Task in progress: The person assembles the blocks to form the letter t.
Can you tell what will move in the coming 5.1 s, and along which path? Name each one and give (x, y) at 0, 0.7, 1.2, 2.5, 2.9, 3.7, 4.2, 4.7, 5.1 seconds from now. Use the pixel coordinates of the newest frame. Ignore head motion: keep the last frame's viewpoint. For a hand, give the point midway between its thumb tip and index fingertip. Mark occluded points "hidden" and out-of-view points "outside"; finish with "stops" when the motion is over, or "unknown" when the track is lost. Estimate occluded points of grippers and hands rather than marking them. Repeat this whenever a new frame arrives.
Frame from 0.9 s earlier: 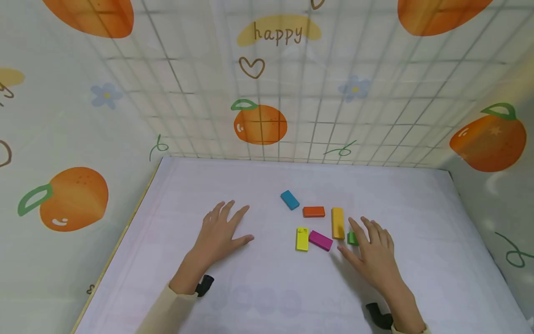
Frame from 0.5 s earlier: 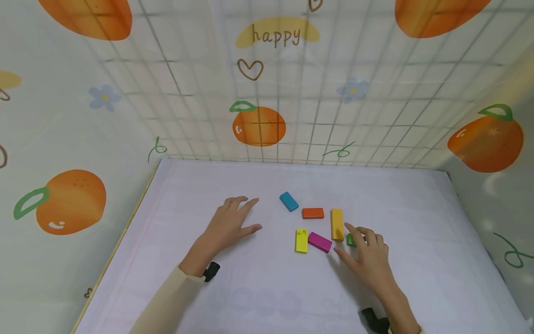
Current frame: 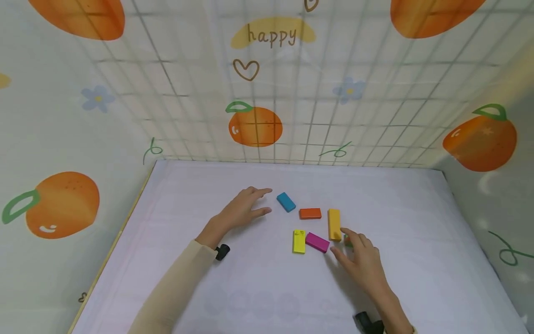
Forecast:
blue rectangular block: (286, 201) (286, 201) (286, 202) (287, 203) (283, 203) (260, 213) (250, 221) (247, 224) (247, 224)
magenta rectangular block: (317, 242) (317, 242) (316, 242) (317, 241) (322, 237) (305, 229) (299, 227) (294, 227) (290, 226)
left hand: (270, 202) (281, 197) (281, 197) (280, 201) (275, 201) (252, 213) (243, 221) (240, 223) (240, 224)
right hand: (334, 239) (326, 244) (322, 246) (322, 245) (327, 242) (311, 233) (305, 231) (301, 230) (296, 230)

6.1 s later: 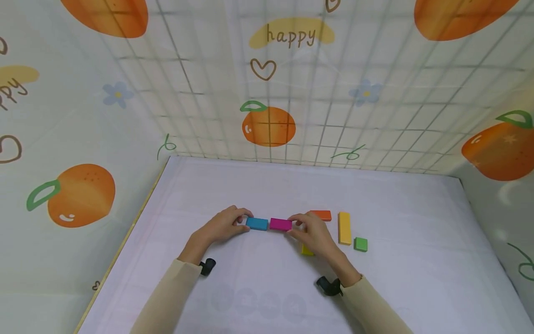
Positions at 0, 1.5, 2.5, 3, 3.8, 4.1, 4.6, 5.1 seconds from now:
short bright yellow block: (305, 250) (305, 250) (305, 250) (305, 250) (308, 242) (309, 241) (304, 230) (292, 219)
right hand: (286, 226) (282, 228) (300, 227) (309, 235) (309, 244) (309, 243) (305, 232) (292, 220)

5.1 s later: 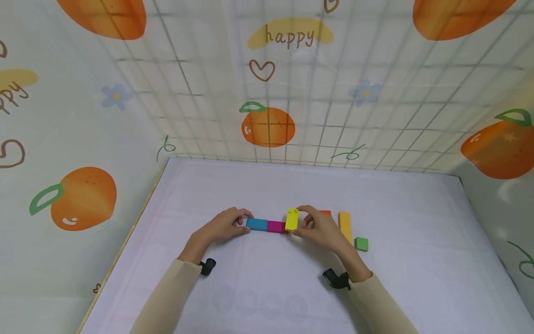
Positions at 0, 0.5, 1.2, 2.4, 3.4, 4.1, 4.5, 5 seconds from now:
short bright yellow block: (292, 220) (277, 207) (271, 210) stops
right hand: (293, 221) (278, 208) (272, 210) (274, 208) (315, 217) (342, 226) stops

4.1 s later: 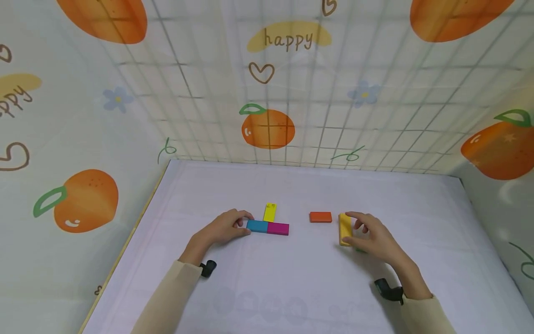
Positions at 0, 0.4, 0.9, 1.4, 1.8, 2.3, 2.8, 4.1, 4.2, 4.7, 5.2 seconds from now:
long golden yellow block: (345, 229) (346, 229) (346, 229) (345, 229) (345, 230) (334, 231) (319, 235) (276, 240) (274, 242) (266, 249) (264, 250)
right hand: (342, 228) (344, 228) (343, 229) (343, 229) (342, 230) (331, 232) (316, 235) (274, 241) (272, 242) (264, 249) (263, 251)

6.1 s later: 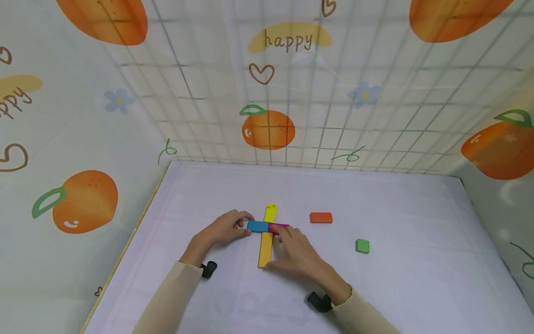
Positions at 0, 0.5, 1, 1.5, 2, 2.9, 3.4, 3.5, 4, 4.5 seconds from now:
small green square block: (362, 246) (362, 246) (362, 246) (362, 246) (362, 246) (363, 245) (357, 247) (354, 247) (337, 249) (317, 251)
right hand: (267, 246) (291, 239) (315, 241) (338, 242) (356, 243) (360, 245) (354, 247) (351, 247) (334, 249) (314, 253)

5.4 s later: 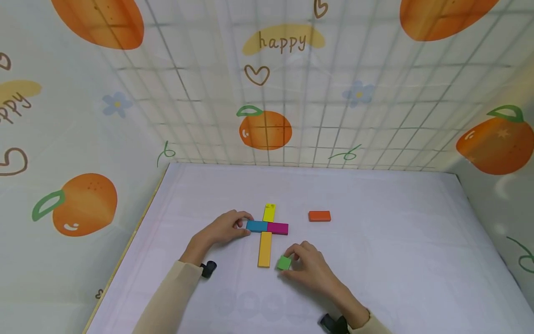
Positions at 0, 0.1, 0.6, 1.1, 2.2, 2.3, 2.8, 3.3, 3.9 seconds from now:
small green square block: (285, 263) (281, 265) (273, 275) stops
right hand: (281, 265) (278, 267) (269, 277) (268, 279) (273, 266) (277, 261) (300, 238) (314, 222) (319, 215)

